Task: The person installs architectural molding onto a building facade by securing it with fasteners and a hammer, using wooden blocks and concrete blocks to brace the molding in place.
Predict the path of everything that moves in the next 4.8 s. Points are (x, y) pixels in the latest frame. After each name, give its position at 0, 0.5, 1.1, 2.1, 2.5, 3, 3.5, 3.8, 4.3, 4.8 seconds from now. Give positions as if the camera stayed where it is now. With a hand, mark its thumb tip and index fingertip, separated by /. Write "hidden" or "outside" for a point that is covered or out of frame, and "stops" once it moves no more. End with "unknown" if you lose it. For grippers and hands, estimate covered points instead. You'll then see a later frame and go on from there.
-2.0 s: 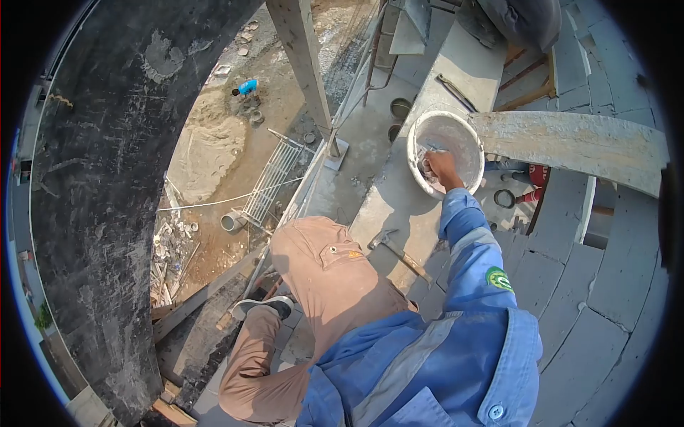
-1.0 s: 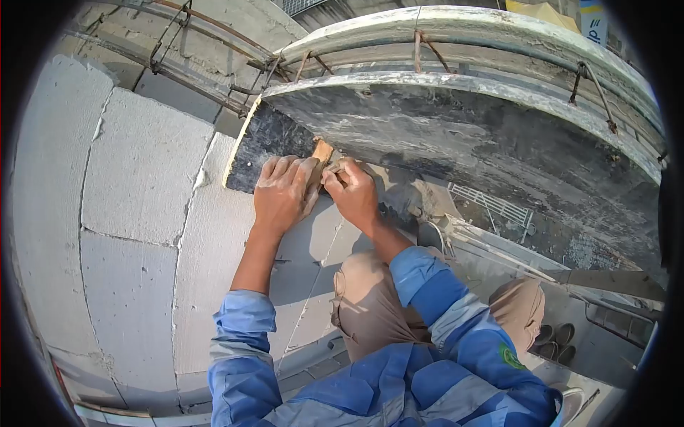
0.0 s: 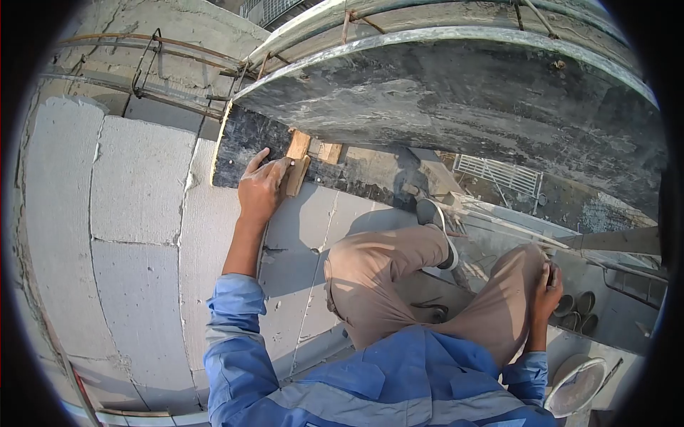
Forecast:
claw hammer with wooden handle: hidden hidden (560, 256) (323, 187) (327, 192) (318, 191) (344, 190) (322, 193) (345, 191) (370, 216)
left hand: (282, 170)/(288, 160) (283, 170)/(288, 163) (281, 177)/(289, 168) (283, 175)/(284, 170) (287, 175)/(287, 155) (268, 168)/(261, 145) (263, 168)/(261, 154) (263, 168)/(260, 157) (269, 169)/(265, 159) (272, 166)/(268, 155)
right hand: (547, 265)/(547, 263) (493, 367)/(502, 368) (542, 270)/(548, 254) (330, 223)/(340, 203) (332, 224)/(343, 208) (333, 217)/(344, 202) (332, 223)/(342, 216) (323, 219)/(335, 216) (333, 221)/(343, 221) (367, 242)/(379, 239)

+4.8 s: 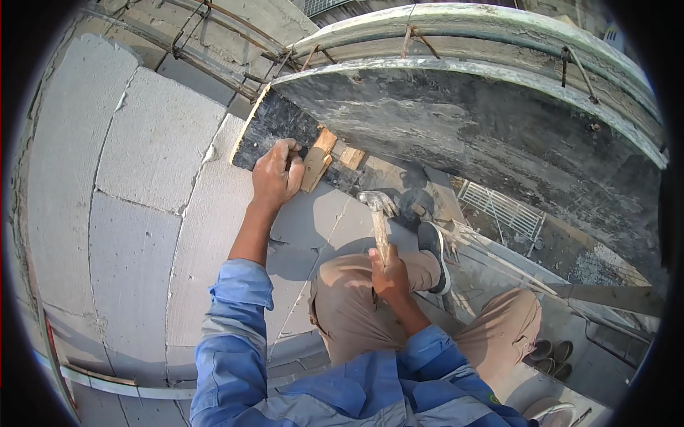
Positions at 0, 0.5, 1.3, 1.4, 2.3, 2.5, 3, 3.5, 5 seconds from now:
claw hammer with wooden handle: (379, 227) (546, 351) hidden hidden hidden hidden hidden hidden outside
left hand: (297, 158)/(295, 146) (302, 158)/(298, 146) (290, 111)/(260, 81) (291, 110)/(262, 79) (288, 109)/(275, 79) (288, 102)/(281, 76) (294, 115)/(288, 91) (293, 108)/(286, 90) (339, 50)/(362, 107)
right hand: (372, 252)/(382, 252) (527, 366)/(529, 368) (485, 396)/(486, 402) (529, 370)/(526, 376) unknown

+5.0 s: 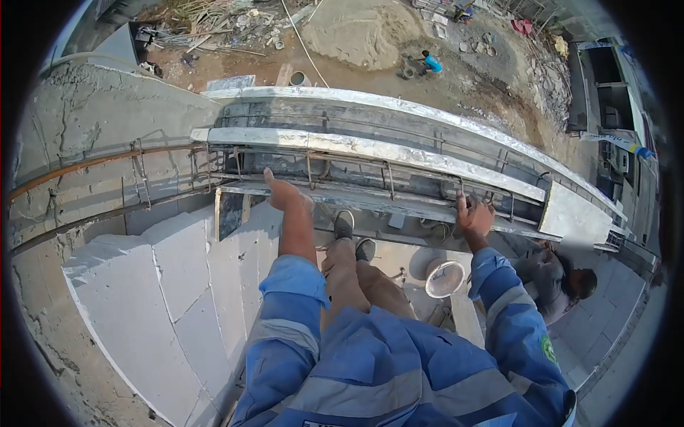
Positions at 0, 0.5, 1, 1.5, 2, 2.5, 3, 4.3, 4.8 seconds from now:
left hand: (266, 168)/(280, 185) (273, 168)/(274, 183) (266, 169)/(272, 177) (269, 174)/(272, 179) (251, 171)/(254, 182) (255, 166)/(266, 181) (279, 167)/(283, 177) (430, 203)/(422, 176) (506, 218)/(513, 175)
right hand: (460, 194)/(466, 201) (458, 196)/(465, 204) (460, 197)/(464, 207) (462, 197)/(466, 199) (461, 196)/(465, 201) (460, 208)/(472, 206) (462, 204)/(471, 203) (464, 207)/(471, 204) (454, 203)/(461, 197)

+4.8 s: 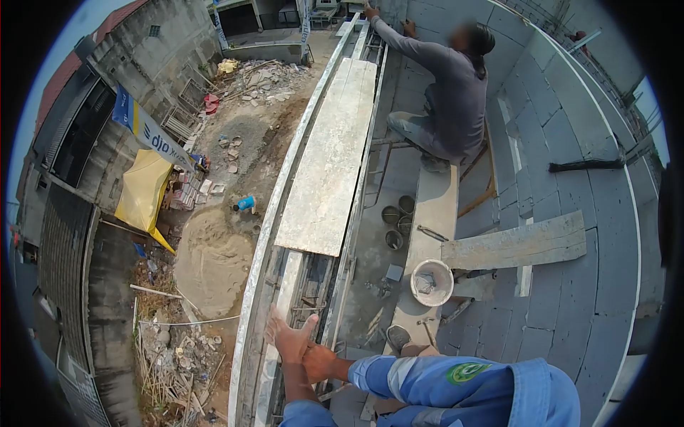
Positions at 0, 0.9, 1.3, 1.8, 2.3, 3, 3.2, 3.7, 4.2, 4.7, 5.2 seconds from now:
left hand: (315, 320)/(272, 307) (331, 327)/(268, 306) unknown
right hand: (299, 377)/(298, 360) (307, 376)/(308, 367) (301, 375)/(302, 363) (300, 374)/(297, 358) (305, 376)/(294, 357) (304, 376)/(297, 358) (304, 377)/(292, 354) (309, 368)/(301, 353) (311, 370)/(297, 351) (303, 376)/(291, 350) (300, 374)/(290, 358)

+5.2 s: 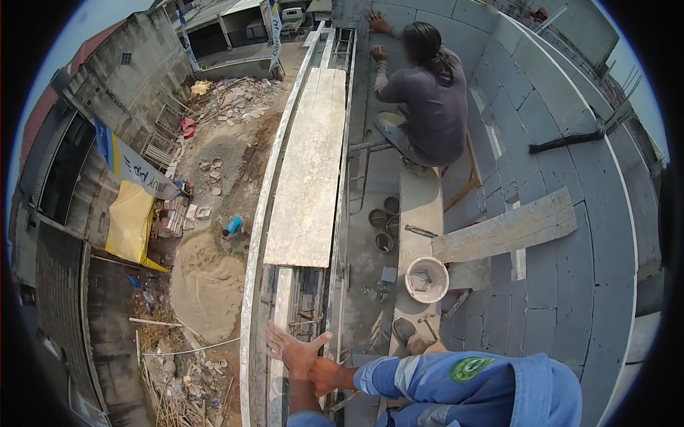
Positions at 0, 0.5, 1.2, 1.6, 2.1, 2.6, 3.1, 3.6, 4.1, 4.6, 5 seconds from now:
long cement-stained wooden board: (309, 167) (309, 167) (309, 167) (309, 167) (309, 167) (313, 154) (345, 266) (357, 305) (295, 286) (156, 398) outside
right hand: (307, 387)/(296, 372) (310, 387)/(298, 375) (306, 395)/(293, 375) (310, 394)/(303, 379) (479, 333)/(482, 327) (480, 343)/(481, 344) (401, 304)/(389, 317) (369, 277)/(362, 286) (303, 385)/(297, 348) outside unknown

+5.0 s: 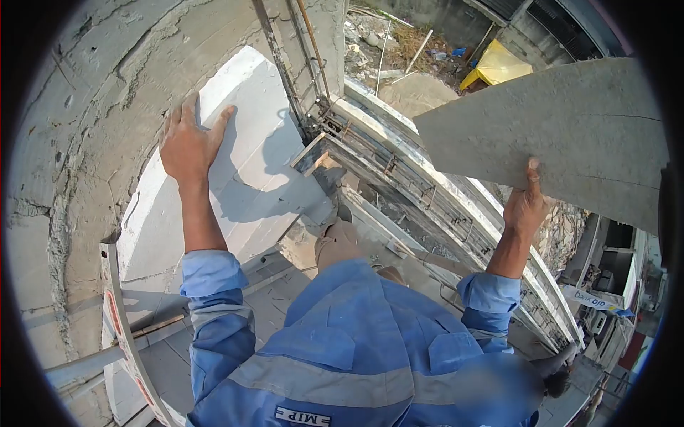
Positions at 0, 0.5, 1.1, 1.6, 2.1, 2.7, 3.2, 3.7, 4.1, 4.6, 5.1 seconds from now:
long cement-stained wooden board: (556, 133) (446, 10) (405, 2) outside outside outside (479, 33) (479, 59) (501, 43) (540, 168) (521, 133)
left hand: (231, 108)/(192, 93) (227, 111)/(195, 90) (229, 112)/(197, 88) (225, 117)/(191, 95) (210, 59)/(183, 50) outside outside (416, 67)/(411, 56) (419, 62)/(414, 51) (436, 133)/(422, 114) (445, 122)/(443, 93)
right hand: (531, 164)/(538, 155) (410, 30)/(419, 38) (366, 38)/(375, 49) (367, 40)/(376, 45) (369, 38)/(378, 43) (432, 61)/(438, 64) (451, 71)/(454, 76) (455, 83)/(461, 79) (457, 91)/(456, 88) (458, 170)/(457, 165) (492, 162)/(493, 161)

